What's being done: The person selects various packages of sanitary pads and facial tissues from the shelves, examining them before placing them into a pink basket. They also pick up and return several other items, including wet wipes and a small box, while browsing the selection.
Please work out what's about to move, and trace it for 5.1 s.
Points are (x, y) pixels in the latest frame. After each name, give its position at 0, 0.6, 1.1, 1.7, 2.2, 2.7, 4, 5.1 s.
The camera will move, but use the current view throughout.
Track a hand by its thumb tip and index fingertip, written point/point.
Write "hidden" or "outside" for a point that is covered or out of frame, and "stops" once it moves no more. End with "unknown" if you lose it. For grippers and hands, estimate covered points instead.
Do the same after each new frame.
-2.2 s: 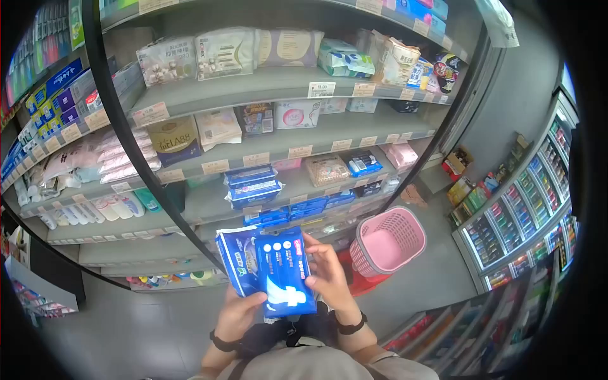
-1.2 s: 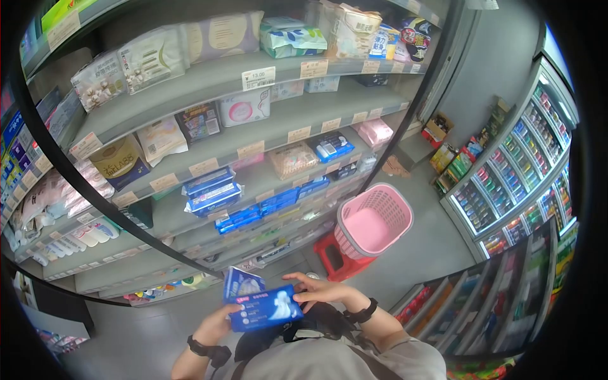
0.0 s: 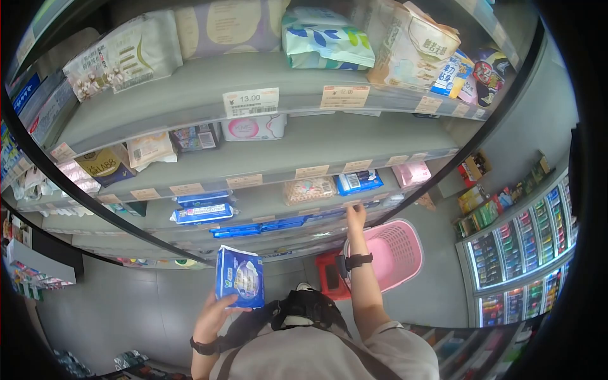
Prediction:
blue sanitary pad pack with green leaf logo: (239, 276) (233, 279) (221, 287) (217, 302) (202, 318) (205, 315) (205, 210) (206, 201)
left hand: (234, 296)/(235, 280) (225, 298)/(228, 281) (209, 310)/(212, 290) (193, 324)/(188, 294) (178, 328)/(177, 301) (179, 319)/(181, 295) (190, 220)/(169, 200) (195, 213)/(187, 189)
right hand: (347, 202)/(348, 201) (349, 204)/(354, 202) (238, 287)/(239, 262) (226, 323)/(240, 300) (227, 341)/(233, 307) (225, 333)/(240, 289) (216, 220)/(226, 207) (212, 218)/(220, 183)

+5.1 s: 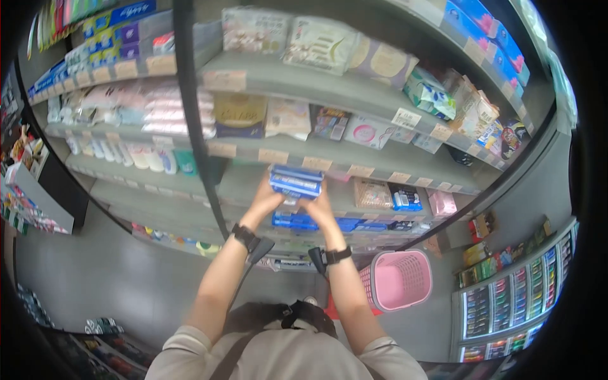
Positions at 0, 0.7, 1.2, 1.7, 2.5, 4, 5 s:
left hand: (290, 191)/(286, 169) (271, 231)/(260, 200) (273, 231)/(263, 200) (274, 237)/(263, 202) (275, 238)/(272, 200) (266, 234)/(262, 201) (267, 233)/(264, 201)
right hand: (299, 200)/(314, 173) (307, 227)/(321, 206) (308, 230)/(322, 208) (313, 229)/(327, 209) unknown

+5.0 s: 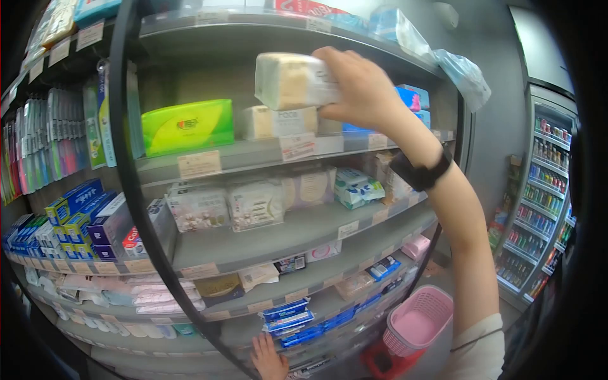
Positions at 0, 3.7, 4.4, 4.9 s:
cream Face tissue pack: (296, 81) (434, 299) stops
light blue tissue pack: (418, 97) (440, 99) (428, 317) hidden
left hand: (283, 357)/(268, 336) (287, 341)/(266, 335) stops
right hand: (334, 105)/(323, 64) (457, 118)/(465, 100) (424, 314)/(435, 314) (423, 284)/(427, 281)

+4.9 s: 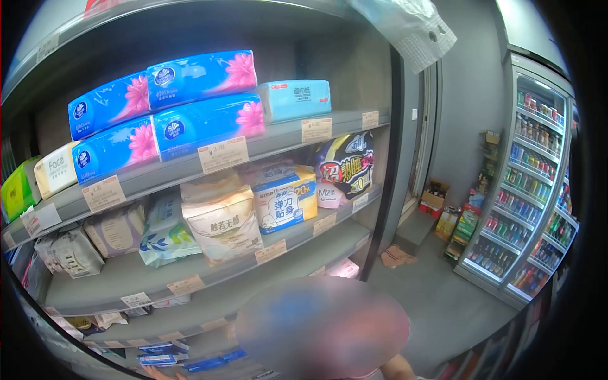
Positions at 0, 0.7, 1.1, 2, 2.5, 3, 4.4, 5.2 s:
black and pink overnight pad pouch: (344, 169) (351, 164) (400, 252) (356, 340) stops
blue, white and yellow pad pack: (285, 199) (285, 199) (285, 199) (285, 199) (334, 198) (373, 320) (338, 346) (338, 346)
pair of cream sanitary pad packs: (221, 219) (221, 219) (221, 219) (221, 219) (221, 219) (221, 219) (218, 224) (235, 222)
right hand: (357, 314)/(363, 309) (369, 181)/(372, 178) (424, 254)/(428, 256) (316, 203)/(319, 182) (382, 186)/(385, 186) (385, 312)/(387, 311) (216, 246)/(219, 202) (244, 263)/(239, 207)

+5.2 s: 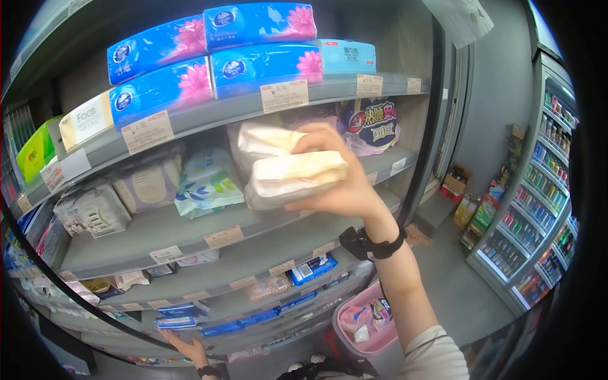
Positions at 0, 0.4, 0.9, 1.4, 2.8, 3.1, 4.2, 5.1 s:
pair of cream sanitary pad packs: (290, 166) (405, 229) (388, 315) (379, 306) (383, 303) stops
lavender and cream pad pack: (149, 184) (149, 184) (149, 184) (149, 184) (164, 176) (162, 169) (309, 346) (379, 328)
left hand: (190, 341)/(163, 328) (188, 338)/(163, 328) (187, 336)/(163, 327) (186, 343)/(163, 329) (158, 196)/(162, 157) (153, 187)/(151, 152) (314, 360)/(301, 337) (158, 314)/(152, 300)
right hand: (294, 211)/(296, 150) (400, 259)/(428, 216) (386, 311)/(398, 304) (360, 315)/(357, 304) (352, 367)/(337, 359) (351, 369)/(336, 361) (329, 358)/(324, 333) (348, 371)/(337, 362)

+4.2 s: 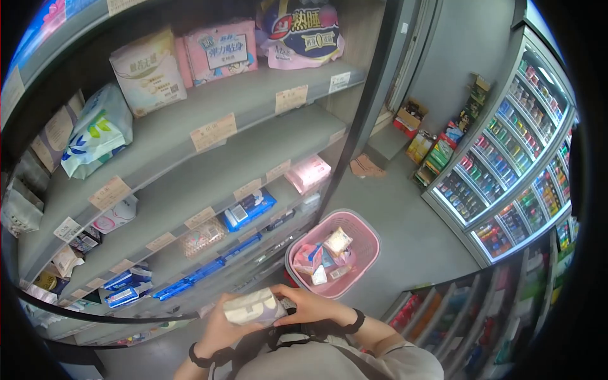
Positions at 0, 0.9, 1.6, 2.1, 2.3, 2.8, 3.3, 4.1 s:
lavender and cream pad pack: (254, 308) (332, 277) stops
white pad pack with green stripes: (23, 207) (23, 207) (22, 217) (209, 325) (253, 306) (330, 272) (332, 256) (332, 256)
left hand: (261, 326)/(241, 299) (82, 304)/(70, 290) unknown
right hand: (277, 322)/(267, 292) (306, 329)/(293, 317) (303, 326)/(291, 315) (270, 321)/(253, 282) (266, 319)/(256, 280) (319, 300)/(319, 281) (303, 320)/(286, 313) (300, 319)/(283, 312)

